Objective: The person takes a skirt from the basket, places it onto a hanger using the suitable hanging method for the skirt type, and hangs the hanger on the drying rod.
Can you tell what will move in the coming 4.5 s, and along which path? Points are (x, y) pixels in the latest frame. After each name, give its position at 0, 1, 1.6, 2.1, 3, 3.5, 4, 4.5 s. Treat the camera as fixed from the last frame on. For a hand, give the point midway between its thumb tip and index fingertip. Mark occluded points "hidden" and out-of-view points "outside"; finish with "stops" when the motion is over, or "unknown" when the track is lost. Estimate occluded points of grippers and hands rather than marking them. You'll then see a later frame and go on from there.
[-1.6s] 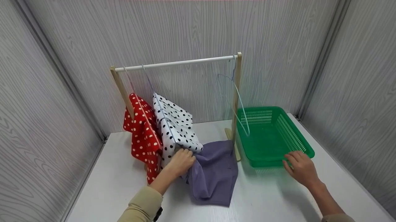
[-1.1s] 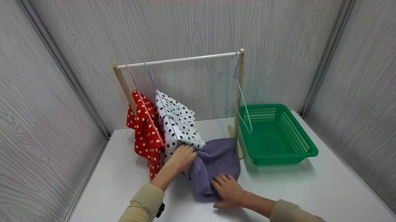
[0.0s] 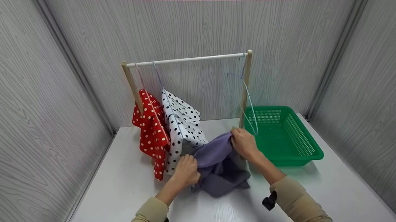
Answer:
purple skirt: (220, 164) (224, 162) (224, 159) (213, 156) (221, 164) (224, 159) (231, 152) hidden
left hand: (192, 163) (192, 156) (190, 162) (168, 138) (222, 177) (216, 171) (213, 146) unknown
right hand: (229, 132) (238, 116) (241, 115) (245, 116) (250, 130) stops

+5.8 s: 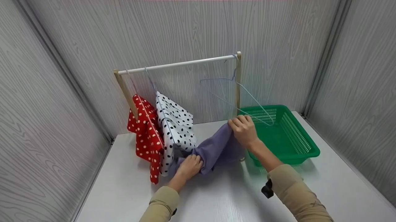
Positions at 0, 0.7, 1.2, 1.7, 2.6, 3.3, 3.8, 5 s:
purple skirt: (215, 150) (213, 174) (210, 174) (206, 173) (207, 172) (204, 174) (202, 175) (204, 171)
left hand: (195, 161) (198, 186) unknown
right hand: (229, 117) (240, 168) (241, 178) (229, 182) (232, 151) (227, 150) (226, 153) unknown

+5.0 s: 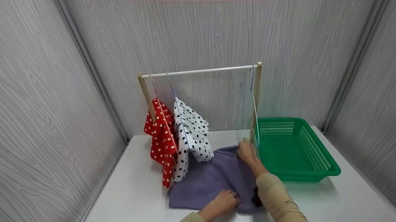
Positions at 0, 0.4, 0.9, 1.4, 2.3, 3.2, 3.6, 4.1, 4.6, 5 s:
purple skirt: (216, 179) (219, 172) (219, 175) (220, 173) (215, 174) (213, 173) (213, 169) (214, 169) (212, 173) (212, 175)
left hand: (235, 199) (235, 195) (235, 195) (237, 190) (237, 194) (236, 193) stops

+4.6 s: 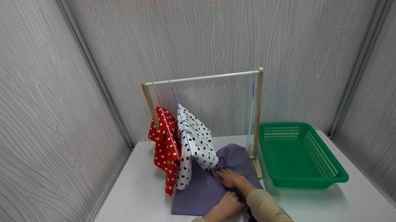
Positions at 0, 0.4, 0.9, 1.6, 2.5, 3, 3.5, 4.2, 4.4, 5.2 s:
light blue wire hanger: (252, 115) (252, 115) (252, 115) (252, 115) (252, 115) (252, 115) (252, 115) (252, 112) (259, 106) (257, 151)
left hand: (239, 202) (238, 204) (228, 205) (223, 204) (219, 202) (221, 204) (220, 205) (225, 203) (229, 204) (244, 199)
right hand: (215, 171) (221, 174) (231, 182) (237, 184) (247, 148) (251, 109) (251, 98) (252, 90) (254, 86) (250, 127)

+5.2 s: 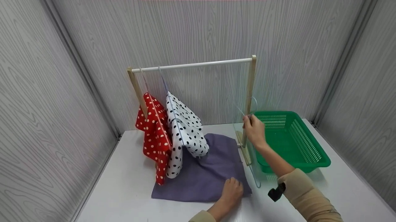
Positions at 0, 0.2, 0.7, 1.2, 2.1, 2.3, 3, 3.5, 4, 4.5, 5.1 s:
purple skirt: (207, 171) (206, 171) (202, 170) (193, 169) (203, 172) (204, 172) (205, 173) stops
light blue wire hanger: (247, 138) (250, 150) (251, 162) (248, 163) (239, 165) (237, 164) (233, 165) (233, 165) (227, 163) (219, 163) (216, 160)
left hand: (235, 183) (235, 186) (223, 168) (210, 148) (231, 174) (231, 181) (229, 187) (231, 171) (226, 162) (214, 155) (215, 147)
right hand: (242, 115) (244, 127) (247, 142) (245, 143) (236, 146) (235, 146) (230, 145) (229, 146) (230, 147) (231, 161) (231, 164)

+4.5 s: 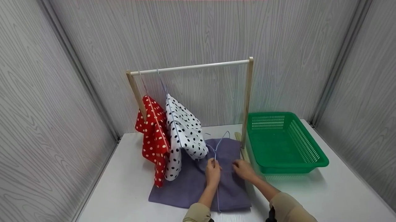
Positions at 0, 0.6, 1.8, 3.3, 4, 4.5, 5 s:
purple skirt: (201, 179) (204, 177) (220, 175) (227, 169) (232, 163) (240, 168) (240, 169)
light blue wire hanger: (218, 164) (215, 161) (208, 154) (215, 155) (219, 148) (225, 143) (232, 139)
left hand: (213, 157) (213, 149) (205, 147) (215, 130) (215, 121) (219, 116) (226, 116)
right hand: (230, 162) (230, 165) (238, 149) (222, 174) (229, 167) (262, 157) (270, 161)

